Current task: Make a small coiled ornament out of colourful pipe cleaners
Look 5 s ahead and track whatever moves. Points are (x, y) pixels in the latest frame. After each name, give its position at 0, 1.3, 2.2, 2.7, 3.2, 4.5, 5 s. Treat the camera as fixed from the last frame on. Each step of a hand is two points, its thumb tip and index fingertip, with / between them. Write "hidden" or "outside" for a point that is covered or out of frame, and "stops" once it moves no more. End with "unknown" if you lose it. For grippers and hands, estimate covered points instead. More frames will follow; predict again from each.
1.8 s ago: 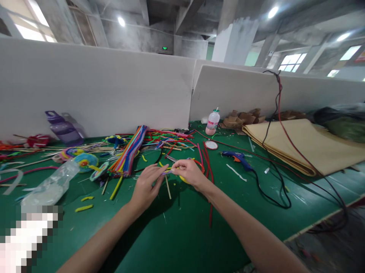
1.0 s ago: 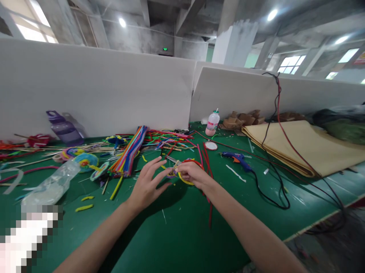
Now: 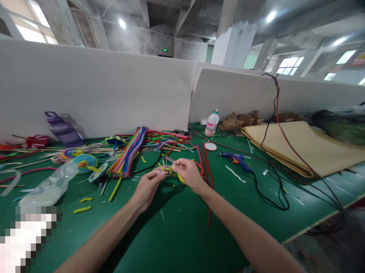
left hand: (165, 173)/(167, 173) (163, 172)/(165, 173) (164, 173)/(164, 175) (163, 171)/(163, 167) (165, 173)/(166, 165) (166, 176)/(169, 166) (166, 178)/(172, 166)

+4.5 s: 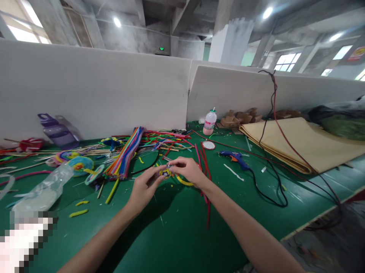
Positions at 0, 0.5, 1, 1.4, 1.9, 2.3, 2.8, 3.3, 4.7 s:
left hand: (163, 177)/(166, 167) (164, 178)/(169, 166) (164, 179)/(171, 169) (158, 178)/(166, 164) (159, 182)/(170, 176) (157, 179)/(166, 170) (158, 177)/(164, 166) (159, 177)/(163, 165) (158, 182)/(162, 164)
right hand: (169, 169)/(168, 166) (171, 172)/(166, 167) (172, 172)/(171, 172) (175, 170)/(176, 170) (172, 175)/(177, 174) (169, 174)/(170, 174) (169, 171)/(170, 172) (167, 168)/(169, 172) (174, 170)/(175, 174)

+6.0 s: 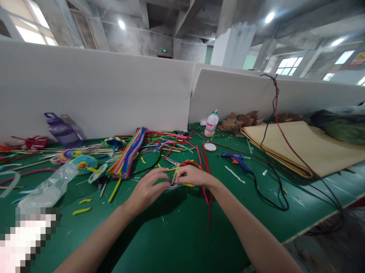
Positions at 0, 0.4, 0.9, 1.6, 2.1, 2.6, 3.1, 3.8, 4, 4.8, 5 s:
yellow and lilac pipe-cleaner coil on a wooden stick: (173, 184) (175, 184) (170, 176) (168, 170) (171, 168) (166, 173) (168, 173) (170, 181) (171, 179) (164, 175) (163, 173)
left hand: (166, 187)/(173, 186) (171, 187)/(173, 186) (167, 176)/(170, 179) (164, 171)/(167, 168) (160, 177)/(164, 166) (161, 175)/(165, 173) (164, 173)/(164, 183) (171, 185)/(166, 159) (171, 183)/(164, 158) (162, 172)/(164, 172) (160, 170)/(163, 171)
right hand: (177, 183)/(177, 186) (181, 185)/(180, 185) (176, 175)/(175, 176) (174, 165)/(174, 168) (177, 165)/(177, 168) (174, 173)/(174, 175) (175, 170)/(174, 172) (176, 178)/(177, 180) (176, 180)/(175, 180) (170, 175)/(171, 175) (168, 173)/(170, 174)

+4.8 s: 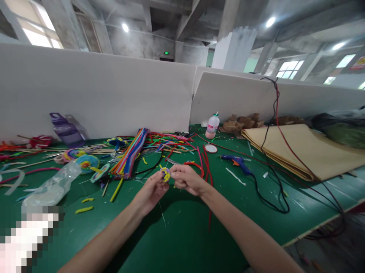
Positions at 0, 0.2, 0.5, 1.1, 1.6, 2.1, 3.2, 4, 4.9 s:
yellow and lilac pipe-cleaner coil on a wooden stick: (165, 175) (164, 174) (164, 173) (166, 177) (169, 175) (168, 177) (169, 172) (165, 174) (148, 166)
scissors with red and yellow handles: (184, 169) (184, 169) (184, 169) (184, 169) (184, 169) (184, 169) (184, 169) (183, 170) (176, 161)
left hand: (163, 172)/(166, 173) (162, 171)/(164, 172) (161, 171)/(164, 172) (165, 179)/(160, 180) (155, 168)/(160, 163) (165, 183)/(170, 171) (169, 175)/(172, 171) (166, 173)/(169, 171) (149, 165)/(150, 161)
right hand: (172, 175)/(172, 176) (170, 174)/(171, 175) (171, 173)/(171, 174) (173, 178)/(173, 184) (175, 178)/(176, 180) (172, 178)/(174, 180) (174, 172)/(173, 175) (188, 169)/(190, 165) (180, 168)/(183, 155)

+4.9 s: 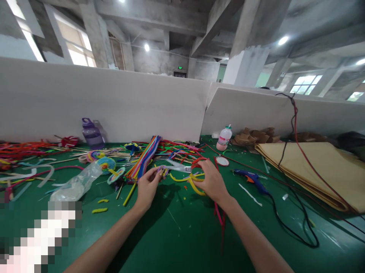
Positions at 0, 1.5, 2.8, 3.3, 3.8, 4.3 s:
yellow and lilac pipe-cleaner coil on a wooden stick: (162, 172) (165, 174) (174, 183) (177, 184) stops
scissors with red and yellow handles: (190, 171) (186, 174) (194, 179) stops
left hand: (163, 172)/(164, 168) (165, 171)/(168, 167) (179, 184)/(178, 175) (181, 189)/(180, 176) (182, 189)/(184, 183) (183, 189)/(184, 182)
right hand: (193, 178)/(196, 165) (189, 182)/(193, 169) (188, 180)/(183, 177) (183, 186)/(181, 185) (184, 186)/(184, 188) (184, 186)/(185, 186)

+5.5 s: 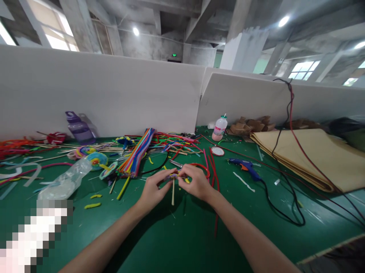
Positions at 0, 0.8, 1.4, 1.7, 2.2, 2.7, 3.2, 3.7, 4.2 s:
left hand: (172, 182)/(176, 170) (168, 174)/(170, 173) (172, 177)/(174, 177) (172, 178)/(175, 176) (170, 176)/(173, 174) (172, 177)/(175, 176) (174, 178)/(175, 177) (171, 175)/(172, 175) (173, 177)/(174, 177)
right hand: (180, 177)/(180, 180) (185, 165)/(183, 167) (179, 177)/(179, 178) (179, 176)/(180, 177) (179, 178)/(179, 177) (179, 178)/(180, 176) (180, 178)/(182, 176) (179, 174)/(178, 174) (179, 178)/(179, 177)

